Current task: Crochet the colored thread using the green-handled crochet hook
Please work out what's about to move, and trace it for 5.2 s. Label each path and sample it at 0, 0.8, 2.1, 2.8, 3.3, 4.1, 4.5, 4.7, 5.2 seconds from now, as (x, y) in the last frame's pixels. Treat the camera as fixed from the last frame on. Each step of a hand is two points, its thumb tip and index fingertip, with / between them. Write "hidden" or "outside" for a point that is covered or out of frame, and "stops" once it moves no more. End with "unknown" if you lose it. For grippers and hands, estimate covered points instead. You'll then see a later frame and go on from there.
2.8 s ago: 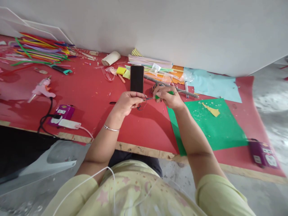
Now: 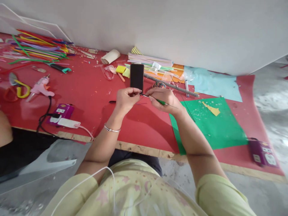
green-handled crochet hook: (160, 101) (156, 102) (161, 100) (162, 98) (160, 99) (158, 94) stops
right hand: (151, 99)/(150, 104) (148, 98)/(145, 101) (150, 95)/(147, 101) (151, 94)/(149, 101) (150, 96)/(147, 102) (154, 90)/(147, 95) (156, 86)/(150, 94) (156, 88)/(150, 95) (155, 90)/(150, 96)

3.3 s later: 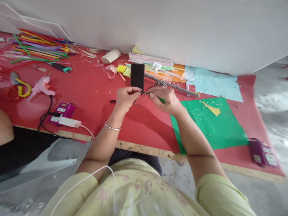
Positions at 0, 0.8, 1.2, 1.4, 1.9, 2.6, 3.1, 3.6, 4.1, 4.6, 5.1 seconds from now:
green-handled crochet hook: (160, 99) (159, 94) (158, 92) (157, 93) (158, 94) (158, 96) (159, 96) (160, 97) (163, 98) (161, 101) (161, 102)
dark crochet thread: (142, 94) (142, 96) (143, 95) (143, 96) (143, 97) (143, 100) (144, 100) (144, 100) (143, 99) stops
left hand: (141, 93)/(142, 90) (143, 95)/(143, 91) (142, 96)/(142, 91) (142, 96)/(142, 92) (143, 97)/(143, 93) (143, 99)/(145, 96) (144, 101)/(146, 96) (143, 100)/(145, 95) (143, 99)/(145, 95) stops
right hand: (151, 96)/(148, 101) (155, 89)/(148, 95) (157, 86)/(150, 94) (156, 88)/(151, 95) (156, 89)/(151, 95) (155, 93)/(150, 98) (155, 95)/(151, 99) (154, 95)/(150, 100) (153, 97)/(152, 103) (151, 99)/(151, 105) (151, 100)/(148, 104)

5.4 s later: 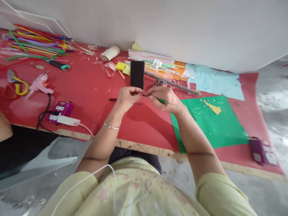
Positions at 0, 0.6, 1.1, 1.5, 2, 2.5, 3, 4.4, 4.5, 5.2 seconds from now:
green-handled crochet hook: (161, 100) (161, 100) (159, 93) (159, 92) (159, 93) (159, 94) (159, 94) (162, 98) (162, 98) (153, 102)
right hand: (151, 98)/(148, 103) (151, 97)/(149, 103) (156, 89)/(152, 96) (157, 87)/(152, 94) (157, 88)/(152, 95) (157, 91)/(155, 98) (156, 91)/(156, 100) (150, 95)/(149, 101) (150, 96)/(149, 102) (146, 97)/(144, 99)

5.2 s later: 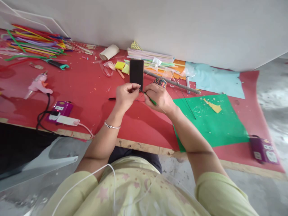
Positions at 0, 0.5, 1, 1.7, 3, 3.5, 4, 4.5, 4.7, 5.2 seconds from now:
green-handled crochet hook: (153, 101) (153, 99) (149, 99) (156, 98) (164, 95) (163, 96) (157, 98) (154, 99) (151, 101) (153, 100)
dark crochet thread: (141, 91) (141, 88) (141, 90) (141, 92) (141, 92) (141, 91) (141, 89) stops
left hand: (138, 90)/(140, 86) (138, 89)/(140, 84) (142, 87)/(141, 84) (142, 90)/(142, 86) (141, 91)/(142, 88) (142, 90)/(142, 88) (142, 87)/(142, 86) (140, 86)/(143, 85) stops
right hand: (145, 96)/(143, 98) (146, 94)/(144, 97) (144, 94)/(142, 94) (149, 95)/(144, 93) (155, 92)/(149, 96) (153, 92)/(148, 96) (149, 93)/(145, 94) (148, 93)/(144, 94) (145, 94)/(143, 93) (147, 95)/(142, 94)

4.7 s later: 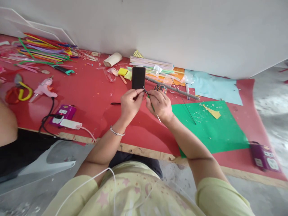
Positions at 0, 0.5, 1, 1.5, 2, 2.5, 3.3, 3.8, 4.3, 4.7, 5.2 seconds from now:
green-handled crochet hook: (152, 106) (155, 105) (159, 102) (160, 103) (161, 97) (159, 93) (161, 95) (158, 97) (158, 98) (160, 98) (166, 101)
dark crochet thread: (144, 91) (143, 93) (141, 97) (142, 95) (144, 96) (144, 95) (144, 91) (143, 89) (142, 93) stops
left hand: (142, 93)/(145, 91) (143, 91)/(143, 91) (141, 93)/(140, 93) (142, 94)/(142, 94) (143, 94)/(142, 94) (143, 94)/(142, 94) (143, 94)/(144, 94) (144, 95)/(145, 95) (140, 92)/(140, 97) (139, 93)/(137, 96) (139, 94)/(137, 97)
right hand: (147, 100)/(144, 99) (148, 101)/(144, 99) (153, 100)/(147, 99) (153, 101)/(148, 101) (160, 94)/(153, 102) (161, 87)/(151, 95) (155, 88)/(149, 95) (155, 90)/(149, 99) (156, 93)/(148, 100) (157, 94)/(148, 98) (156, 97)/(150, 101)

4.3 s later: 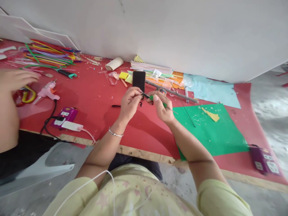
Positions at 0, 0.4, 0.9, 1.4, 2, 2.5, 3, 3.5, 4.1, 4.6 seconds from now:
green-handled crochet hook: (158, 101) (159, 101) (165, 104) (161, 99) (159, 99) (158, 99) (159, 97) (159, 100) stops
left hand: (141, 95)/(141, 100) (139, 96)/(138, 99) (139, 97)/(138, 100) (140, 97)/(138, 100) (145, 99)/(144, 99) (140, 96)/(138, 100) (141, 97)/(141, 99) (141, 95)/(145, 90) (144, 97)/(143, 95) (143, 97)/(141, 98)
right hand: (155, 97)/(148, 103) (156, 97)/(148, 101) (156, 100)/(149, 104) (160, 94)/(152, 101) (157, 93)/(149, 100) (158, 92)/(148, 97) (159, 90)/(151, 97) (157, 93)/(148, 98) (158, 91)/(149, 97) (156, 93)/(148, 97)

